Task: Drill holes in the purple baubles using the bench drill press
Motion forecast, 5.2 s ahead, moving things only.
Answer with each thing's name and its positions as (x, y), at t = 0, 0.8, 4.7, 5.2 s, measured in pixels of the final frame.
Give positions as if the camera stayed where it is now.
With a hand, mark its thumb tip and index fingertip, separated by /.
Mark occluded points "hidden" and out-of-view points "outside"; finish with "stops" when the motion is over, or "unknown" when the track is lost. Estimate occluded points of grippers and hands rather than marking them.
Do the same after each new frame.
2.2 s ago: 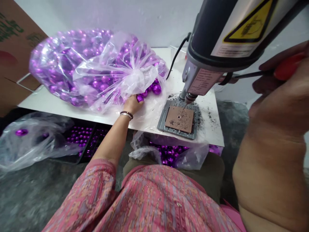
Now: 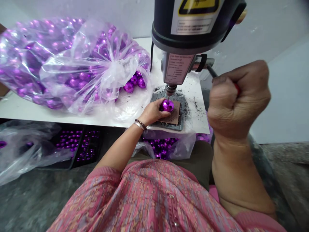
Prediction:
drill press feed lever with red knob: (225, 82) (213, 90) (231, 66) (215, 84)
right hand: (222, 77)/(215, 90) (218, 93)/(207, 94) (243, 48)/(233, 56) (231, 68)/(212, 95)

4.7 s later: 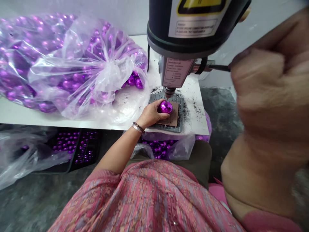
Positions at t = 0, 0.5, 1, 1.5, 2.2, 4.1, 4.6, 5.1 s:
purple bauble: (166, 108) (166, 107) (166, 108) (166, 108) (163, 127) hidden hidden hidden
purple bauble: hidden hidden hidden hidden hidden (159, 106) (164, 107) (166, 108)
drill press feed lever with red knob: (234, 69) (217, 89) (215, 88) (212, 91) (243, 56) hidden hidden (234, 64)
left hand: (168, 116)/(165, 100) (168, 115)/(167, 101) (168, 115)/(167, 101) (169, 115)/(168, 104) (163, 136)/(165, 118) (163, 113)/(160, 102) (166, 116)/(165, 101) (168, 116)/(166, 106)
right hand: (247, 51)/(236, 58) (235, 74)/(212, 99) (221, 89)/(208, 99) (213, 97)/(201, 101) outside/(240, 47) unknown

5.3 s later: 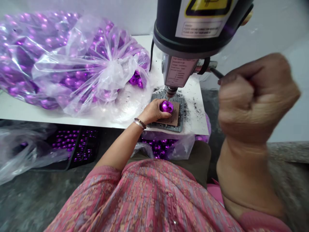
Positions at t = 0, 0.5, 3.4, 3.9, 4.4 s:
large clear bag of purple baubles: (72, 64) (72, 64) (89, 76) (91, 74) (92, 70)
drill press feed lever with red knob: (225, 80) (218, 93) hidden hidden hidden
right hand: (230, 77)/(219, 87) (218, 95)/(209, 97) (121, 89)/(129, 87) (125, 101)/(131, 102) (108, 96)/(117, 95)

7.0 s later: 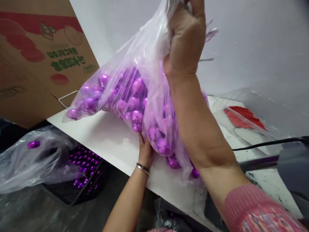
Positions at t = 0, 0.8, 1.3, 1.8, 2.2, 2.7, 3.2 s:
large clear bag of purple baubles: hidden (150, 118) (151, 113) (141, 105) (142, 105) (144, 105) (149, 110)

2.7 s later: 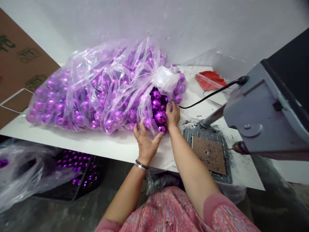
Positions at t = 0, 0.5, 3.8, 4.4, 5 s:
large clear bag of purple baubles: (109, 89) (113, 92) (122, 95) (124, 87) (122, 89)
left hand: (159, 132)/(139, 121) (148, 137)/(148, 133) (114, 107)/(91, 99) (60, 57)/(61, 47) (173, 123)/(165, 107)
right hand: (163, 104)/(169, 101) (172, 109)/(179, 103) (169, 117)/(175, 112) (174, 116)/(177, 113) (175, 118)/(178, 115)

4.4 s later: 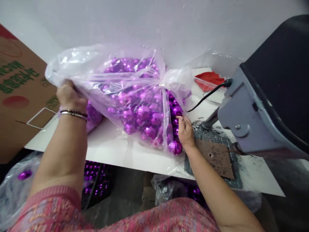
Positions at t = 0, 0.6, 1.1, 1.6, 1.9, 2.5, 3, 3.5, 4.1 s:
purple bauble: (175, 148) (175, 148) (177, 148) (184, 157) (201, 188) (221, 194) (210, 156) (213, 153) (219, 155)
large clear bag of purple baubles: (126, 97) (123, 99) (124, 101) (120, 102) stops
left hand: (71, 79)/(71, 71) (172, 127)/(163, 113) (142, 136)/(145, 130) (166, 155)/(164, 146) (205, 190)/(194, 168) (228, 212)/(205, 173) (210, 158)/(200, 144) (210, 158)/(204, 140) (214, 159)/(207, 137)
right hand: (174, 119)/(178, 116) (175, 122)/(178, 118) (170, 152)/(174, 138) (179, 162)/(181, 142) (199, 195)/(196, 170) (213, 194)/(207, 172) (245, 185)/(231, 177) (248, 186)/(233, 178) (212, 151)/(210, 143)

